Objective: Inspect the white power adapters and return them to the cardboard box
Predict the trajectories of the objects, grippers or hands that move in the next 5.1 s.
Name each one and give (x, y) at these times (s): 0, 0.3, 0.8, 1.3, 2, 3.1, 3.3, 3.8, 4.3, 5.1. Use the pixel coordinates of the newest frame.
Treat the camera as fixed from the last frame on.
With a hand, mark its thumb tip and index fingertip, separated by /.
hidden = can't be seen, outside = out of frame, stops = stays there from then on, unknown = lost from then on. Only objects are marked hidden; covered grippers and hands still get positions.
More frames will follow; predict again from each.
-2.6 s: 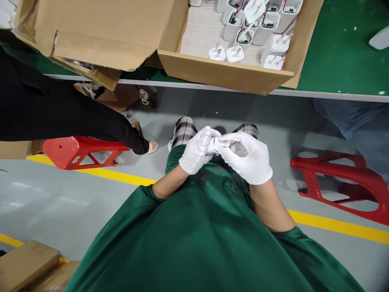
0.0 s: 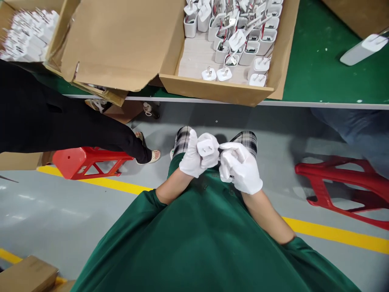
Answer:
white power adapter: (206, 148) (212, 147) (213, 140) (209, 136) (237, 72) (241, 77) stops
white power adapter: hidden hidden hidden hidden hidden (250, 124) (246, 122) (239, 133) (232, 136) (226, 137)
left hand: (190, 125)/(214, 148) (197, 124)/(218, 147) (203, 127)/(216, 137) (217, 132)/(213, 127) (185, 124)/(189, 122) (255, 126)/(243, 129) (246, 124)/(240, 125) (249, 143)/(244, 119) (241, 149)/(239, 121) (232, 144)/(230, 126)
right hand: (223, 154)/(221, 146) (211, 157)/(211, 136) (213, 143)/(212, 133) (211, 140)/(208, 129) (235, 76)/(239, 75) (276, 99)/(249, 96) (266, 118)/(254, 104) (247, 127)/(244, 124) (246, 136)/(248, 130) (242, 136)/(239, 139)

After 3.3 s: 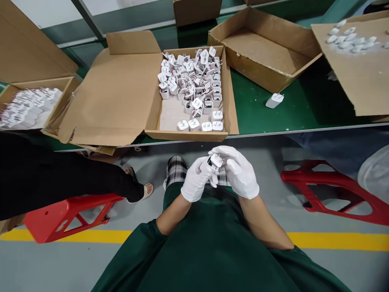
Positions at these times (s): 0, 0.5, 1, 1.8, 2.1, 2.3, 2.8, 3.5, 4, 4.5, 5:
white power adapter: (215, 162) (214, 170) (208, 174) (204, 175) (204, 177) (203, 177) (202, 177) (196, 179) (196, 178) (199, 182) (198, 178)
left hand: (214, 166)/(214, 161) (222, 177)/(214, 159) (217, 184)/(211, 161) (209, 182)/(206, 165) (199, 176)/(205, 166) (198, 178)/(203, 166) (200, 180)/(203, 169) (190, 175)/(193, 170) (197, 172)/(198, 171) (196, 172)/(202, 171) (192, 182)/(199, 166)
right hand: (226, 160)/(217, 150) (218, 165)/(216, 161) (219, 172)/(218, 168) (214, 174)/(213, 176) (211, 176)/(211, 177) (209, 175)/(210, 177) (206, 175)/(203, 175) (202, 181)/(198, 172) (195, 180)/(193, 169) (199, 177)/(197, 174) (204, 179)/(205, 174)

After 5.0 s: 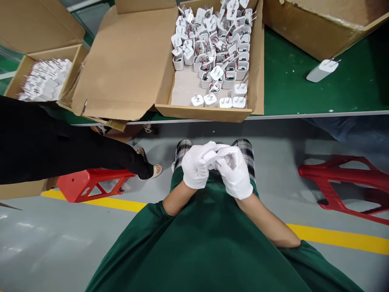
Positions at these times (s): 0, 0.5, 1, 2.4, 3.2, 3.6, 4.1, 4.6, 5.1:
white power adapter: (210, 158) (210, 162) (212, 162) (210, 155) (189, 91) (183, 102) stops
left hand: (204, 161)/(212, 146) (209, 165)/(218, 148) (209, 156)/(221, 144) (215, 161)/(206, 148) (188, 151)/(183, 143) (179, 150)/(177, 143) (182, 149)/(181, 141) (181, 150)/(179, 142) (184, 150)/(183, 143)
right hand: (217, 159)/(218, 155) (212, 164)/(209, 157) (215, 157)/(212, 157) (213, 163)/(217, 139) (189, 89)/(187, 84) (184, 108)/(184, 104) (179, 96)/(197, 96) (212, 86)/(224, 80) (222, 83)/(226, 83)

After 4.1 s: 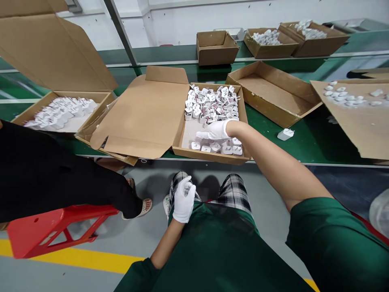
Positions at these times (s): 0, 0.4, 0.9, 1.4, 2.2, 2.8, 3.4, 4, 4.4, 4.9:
white power adapter: hidden (223, 139) (222, 139) (223, 155) (225, 196) (227, 198) (223, 192) (220, 192) (220, 193) (222, 197)
left hand: (193, 186)/(190, 178) (191, 186)/(189, 178) (195, 187)/(193, 179) (201, 188)/(200, 182) (239, 206)/(226, 189) (243, 206)/(231, 180) (220, 189)/(225, 186) (230, 196)/(221, 184) (227, 196)/(221, 185) (230, 208)/(223, 189)
right hand: (196, 142)/(207, 142) (221, 138)/(228, 134) (227, 136)/(228, 135) unknown

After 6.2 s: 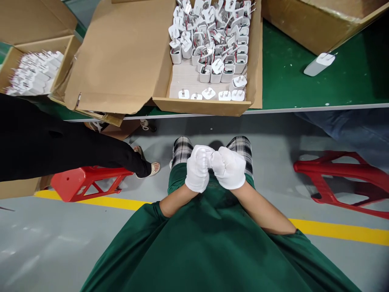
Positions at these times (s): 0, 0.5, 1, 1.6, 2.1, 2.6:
left hand: (207, 149)/(214, 156) (207, 149)/(214, 156) (205, 150)/(210, 156) (206, 153)/(209, 155) (215, 156)/(208, 154) (198, 153)/(211, 154)
right hand: (215, 154)/(218, 166) (213, 155)/(217, 167) (211, 156)/(214, 165) (206, 152)/(212, 158) (210, 155)/(215, 162) (210, 154)/(217, 161)

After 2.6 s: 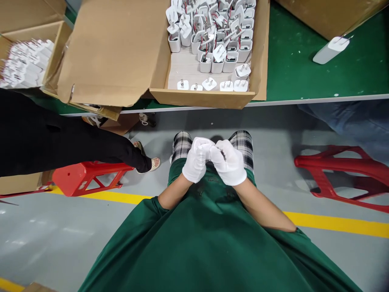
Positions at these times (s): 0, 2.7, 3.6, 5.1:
white power adapter: (207, 148) (204, 151) (203, 148) (199, 150)
left hand: (197, 148)/(211, 148) (208, 149)/(207, 149) (187, 139)/(209, 141) (184, 133)/(199, 152)
right hand: (210, 148)/(217, 156) (201, 156)/(209, 156) (209, 148)/(210, 142) (192, 159)/(193, 140)

